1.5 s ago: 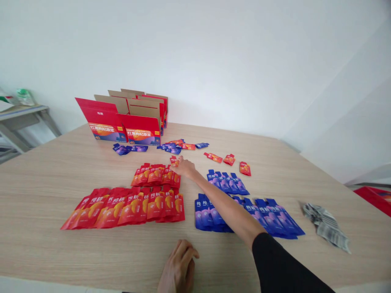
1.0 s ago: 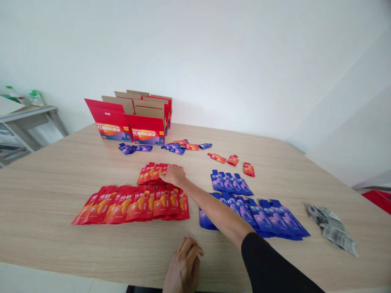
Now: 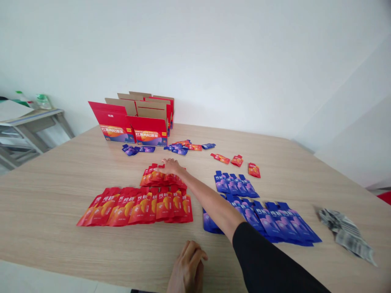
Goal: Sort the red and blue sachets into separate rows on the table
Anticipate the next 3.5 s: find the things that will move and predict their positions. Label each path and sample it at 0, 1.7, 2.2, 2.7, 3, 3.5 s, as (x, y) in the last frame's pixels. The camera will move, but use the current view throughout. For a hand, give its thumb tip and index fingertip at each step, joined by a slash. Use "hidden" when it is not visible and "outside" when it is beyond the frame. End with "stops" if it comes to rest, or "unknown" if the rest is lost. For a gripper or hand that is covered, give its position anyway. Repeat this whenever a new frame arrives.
red sachet: (221, 159) (220, 157) (220, 161) (183, 160) (165, 169) (162, 173)
right hand: (155, 170)/(161, 162) (220, 162)/(221, 154) (215, 163)/(221, 159) (176, 163)/(185, 154) (156, 174)/(166, 163) (155, 174)/(167, 170)

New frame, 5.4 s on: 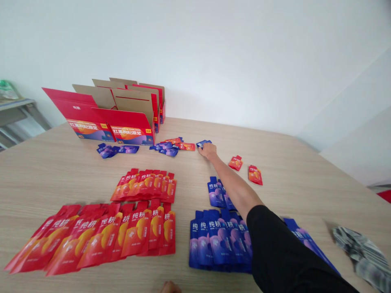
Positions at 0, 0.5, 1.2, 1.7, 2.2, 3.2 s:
blue sachet: (203, 144) (206, 142) (220, 262) outside (279, 199) (255, 195)
right hand: (199, 147)/(204, 148) (205, 146)/(206, 147) outside outside (286, 203)/(288, 212) (259, 195)/(259, 197)

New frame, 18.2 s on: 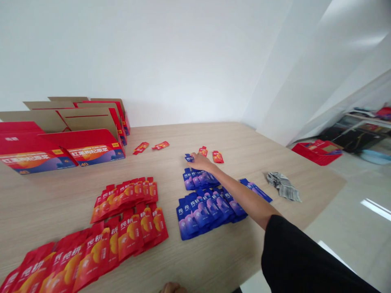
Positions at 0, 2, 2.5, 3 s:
red sachet: (218, 157) (179, 162) (102, 203) (101, 204)
right hand: (187, 163)/(190, 156) (178, 165)/(184, 155) (98, 206)/(111, 186) (96, 212)/(112, 194)

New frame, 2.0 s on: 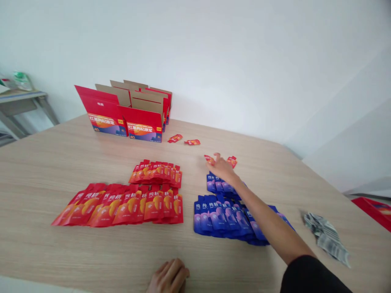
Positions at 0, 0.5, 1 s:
red sachet: (210, 160) (141, 169) (139, 170)
right hand: (207, 163)/(215, 155) (137, 171)/(149, 159) (134, 174)/(146, 166)

